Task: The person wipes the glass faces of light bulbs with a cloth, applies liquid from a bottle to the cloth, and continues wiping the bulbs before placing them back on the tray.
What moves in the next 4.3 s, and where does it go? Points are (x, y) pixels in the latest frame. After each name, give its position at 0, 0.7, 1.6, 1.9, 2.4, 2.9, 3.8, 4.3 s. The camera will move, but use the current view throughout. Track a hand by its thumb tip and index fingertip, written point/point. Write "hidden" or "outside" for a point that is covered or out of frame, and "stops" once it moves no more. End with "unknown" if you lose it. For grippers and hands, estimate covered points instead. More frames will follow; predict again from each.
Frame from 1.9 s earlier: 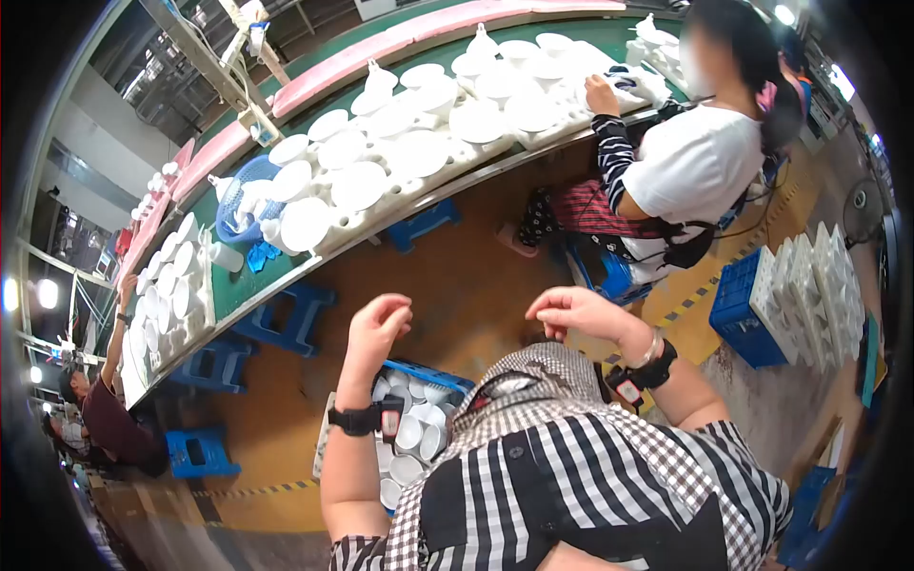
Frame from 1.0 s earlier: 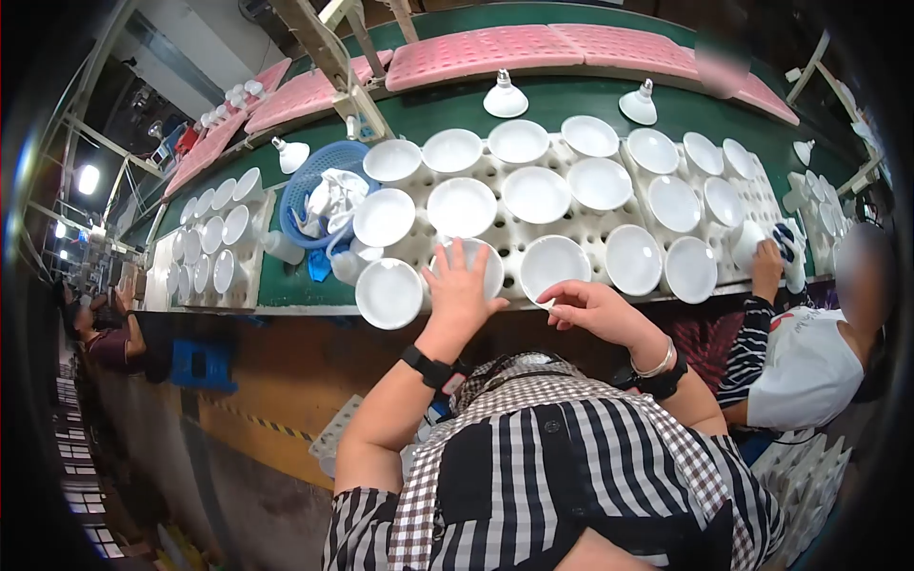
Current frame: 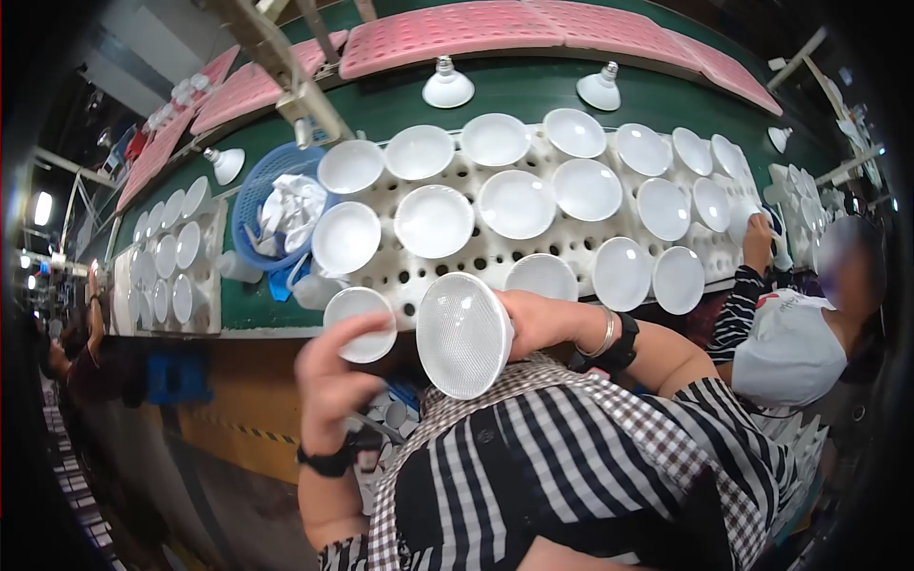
white reflector light bulb: (463, 335) (562, 304) (491, 316) (458, 324) (414, 317) (432, 289) (612, 338) (657, 356)
white reflector light bulb: (358, 323) (358, 323) (358, 323) (358, 323) (358, 323) (358, 323) (451, 145) (470, 158)
long white rag: (323, 271) hidden (336, 266) (335, 269) (317, 280) (303, 294) stops
left hand: (378, 371)/(374, 318) (346, 309)/(357, 306) (349, 300)/(346, 301) (324, 302)/(325, 300) (281, 315)/(282, 307) (318, 354)/(300, 320) (481, 184)/(457, 117) (563, 324)/(596, 272)
right hand: (494, 364)/(453, 297) (542, 337)/(538, 283) (492, 338)/(491, 299) (463, 343)/(466, 304) (421, 340)/(431, 293) (432, 323)/(437, 279) (586, 353)/(598, 304) (647, 361)/(645, 328)

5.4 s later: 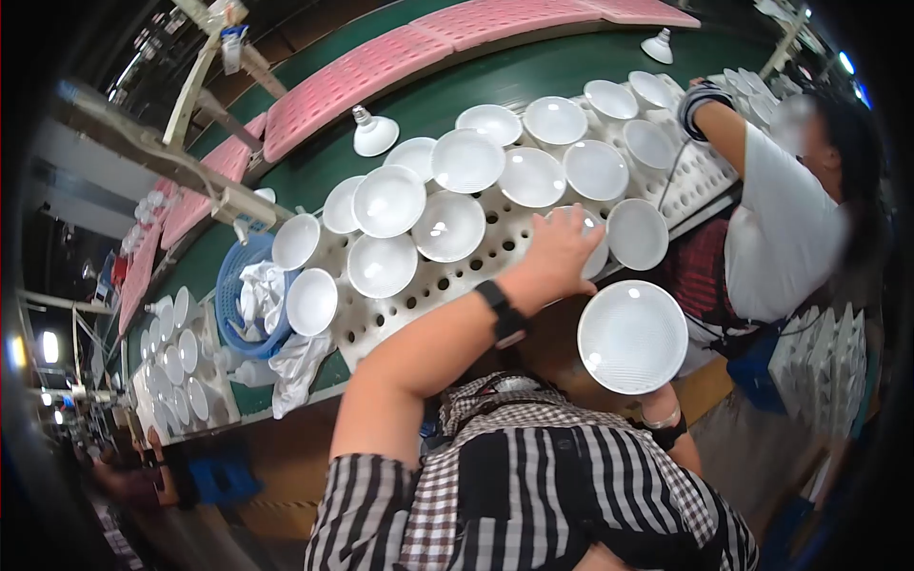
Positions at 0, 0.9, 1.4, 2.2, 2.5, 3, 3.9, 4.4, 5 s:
white reflector light bulb: (631, 337) (618, 327) (465, 329) (422, 338) (400, 340) hidden hidden (389, 358) (431, 349)
white reflector light bulb: (388, 201) (388, 201) (317, 246) stops
white reflector light bulb: (583, 243) (508, 187) (465, 159) stops
crumpled white cloth: (261, 297) (261, 297) (261, 297) (261, 297) (261, 297) (263, 297) (234, 293) (258, 296) (253, 299)
white sponge pad: hidden hidden hidden (227, 312) (236, 344) (231, 298) (210, 320) (221, 306) (221, 306)
left hand: (595, 290)/(601, 229) (438, 270)/(380, 199) (318, 279)/(284, 257) (228, 329)/(228, 316) (244, 360)/(238, 349) (248, 301)/(239, 295) (229, 312)/(230, 307) (247, 313)/(247, 309) (259, 300)/(250, 295)
right hand: (621, 315)/(594, 300) (575, 310)/(547, 297) (462, 324)/(440, 309) (407, 353)/(401, 325) (398, 362)/(392, 334) unknown

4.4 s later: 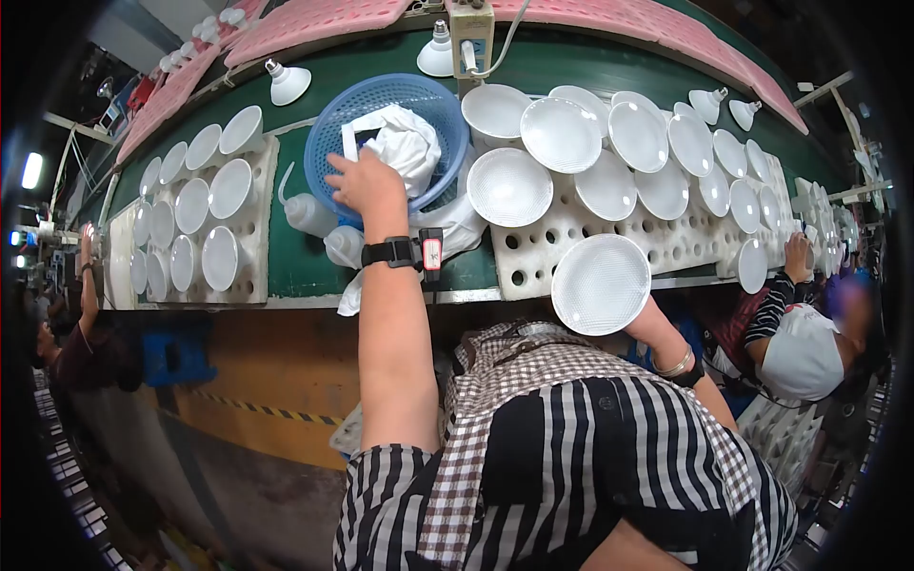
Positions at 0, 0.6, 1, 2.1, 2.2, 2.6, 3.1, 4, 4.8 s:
white reflector light bulb: (600, 284) (625, 289) (629, 285) (640, 272) (643, 273) (657, 288) (659, 299) hidden (639, 305)
crumpled white cloth: (404, 148) (370, 151) stops
smudged white sponge pad: (407, 133) (407, 133) (406, 110) (599, 273) (657, 288) (690, 262) (693, 266) (617, 275) (677, 253)
left hand: (376, 162)/(373, 158) (380, 155)/(366, 145) (424, 122)/(402, 114) (563, 311)/(569, 243) (619, 328)/(645, 278) (668, 284)/(680, 256) (669, 277)/(682, 256) (586, 298)/(604, 275) (660, 259)/(651, 222)
right hand: (590, 310)/(590, 268) (611, 325)/(617, 280) unknown

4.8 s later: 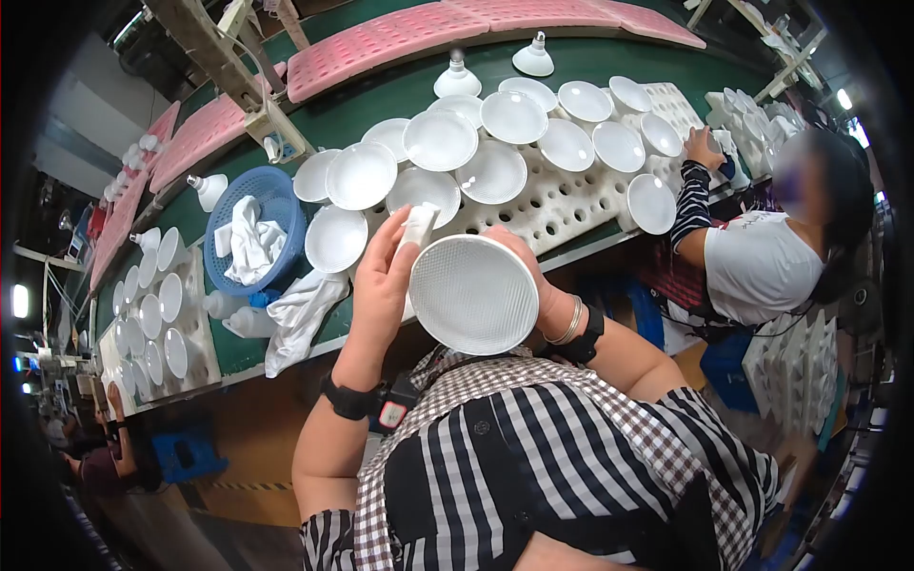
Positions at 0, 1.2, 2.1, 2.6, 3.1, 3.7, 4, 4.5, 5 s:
white reflector light bulb: (473, 294) (512, 255) (489, 242) (464, 257) (455, 266) (434, 291) (448, 278) (467, 277) (441, 274)
smudged white sponge pad: (417, 228) (432, 246) (435, 239) (410, 247) (387, 258) (392, 316) (385, 269) (358, 230) (358, 233)
left hand: (414, 242)/(409, 212) (447, 255)/(439, 220) (444, 265)/(442, 230) (421, 262)/(416, 240) (407, 279)/(397, 254) (398, 288)/(392, 274) (388, 276)/(393, 257) (361, 242)/(357, 220) (375, 225)/(375, 218)
right hand: (461, 274)/(455, 251) (500, 261)/(480, 213) (484, 296)/(489, 291) (486, 284)/(488, 256) (465, 280)/(478, 265) (456, 310)/(456, 237) (466, 303)/(451, 222) (495, 224)/(436, 262) (485, 251)/(443, 239)

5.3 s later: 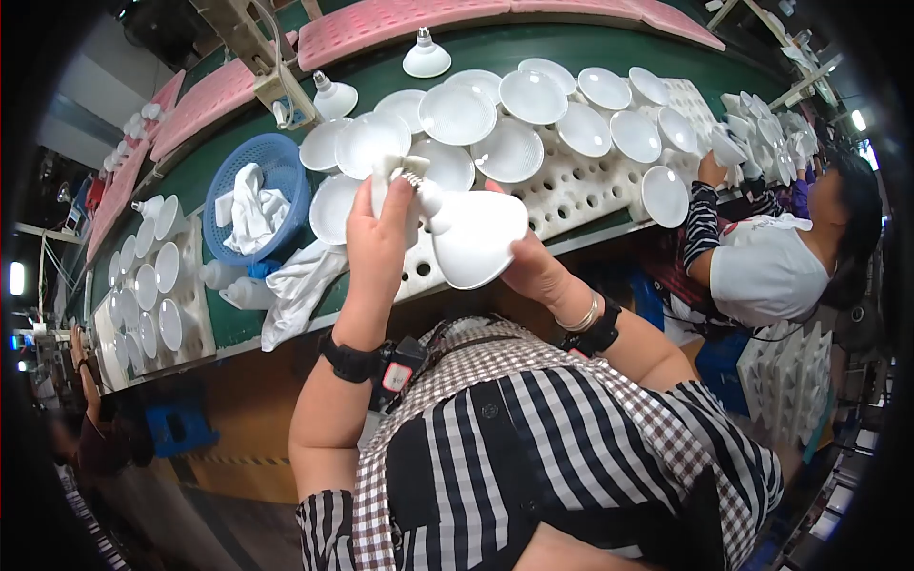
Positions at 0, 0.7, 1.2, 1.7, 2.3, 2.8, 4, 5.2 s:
white reflector light bulb: (470, 233) (504, 246) (446, 138) (386, 90) (376, 93) stops
white reflector light bulb: (583, 128) (583, 128) (583, 128) (583, 128) (578, 132) (599, 153) (455, 256) (483, 213)
smudged white sponge pad: (398, 183) (404, 189) (422, 19) (427, 14) (412, 22) (347, 171) (458, 193) (429, 236)
left hand: (392, 180)/(399, 171) (398, 186)/(410, 170) (452, 34)/(440, 27) (439, 23)/(426, 22) (426, 24)/(412, 23) (331, 144)/(347, 147) (445, 230)/(451, 199) (254, 341)/(249, 332)
right hand: (513, 248)/(485, 186) (559, 195)/(462, 191) (569, 134)/(510, 148) (591, 168)/(581, 165) (566, 154)/(575, 143) (576, 174)/(592, 157) (447, 239)/(435, 224) (451, 259)/(452, 245)

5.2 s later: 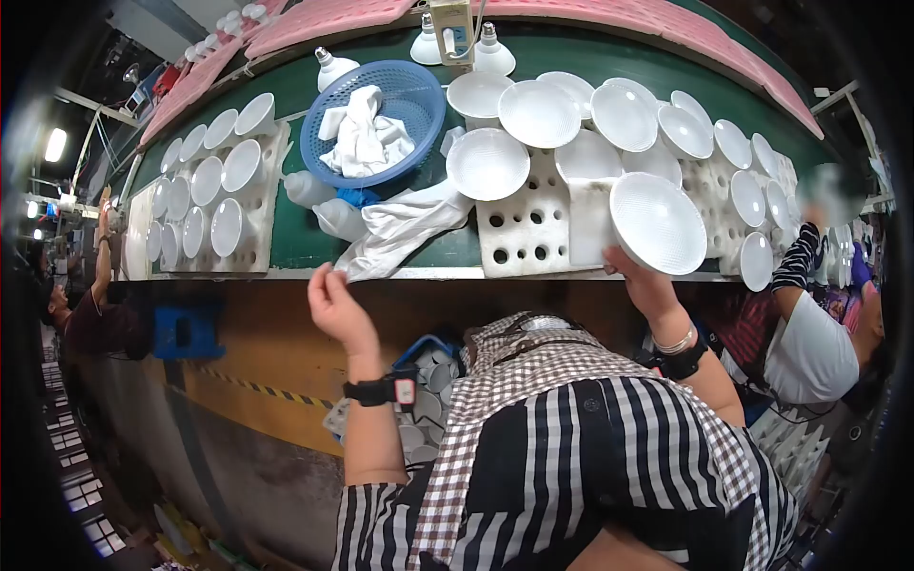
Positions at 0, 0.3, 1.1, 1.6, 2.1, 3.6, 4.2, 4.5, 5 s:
white reflector light bulb: (657, 223) (635, 234) (597, 221) (606, 215) (616, 209) (643, 228) (653, 240) (662, 220) (642, 207)
smudged white sponge pad: (590, 224) (566, 239) (532, 246) (545, 241) (550, 231) (664, 231) (624, 178) (683, 261) (700, 230)
translucent squeeze bottle: (340, 220) (338, 219) (427, 259) (438, 257) (314, 227) (366, 222) stops
left hand: (333, 273)/(330, 261) (340, 237)/(318, 202) (437, 267)/(403, 226) (434, 264)/(414, 227) (331, 225)/(297, 214) (642, 249)/(660, 225) (617, 198)/(622, 176) (655, 247)/(672, 230) (679, 260)/(704, 247)
right hand: (606, 254)/(610, 242) (589, 269)/(593, 259) (555, 263)/(556, 246) (564, 258)/(564, 242) (572, 251)/(573, 235) (626, 237)/(616, 209) (636, 249)/(628, 206) (638, 235)/(643, 185) (626, 242)/(621, 209)

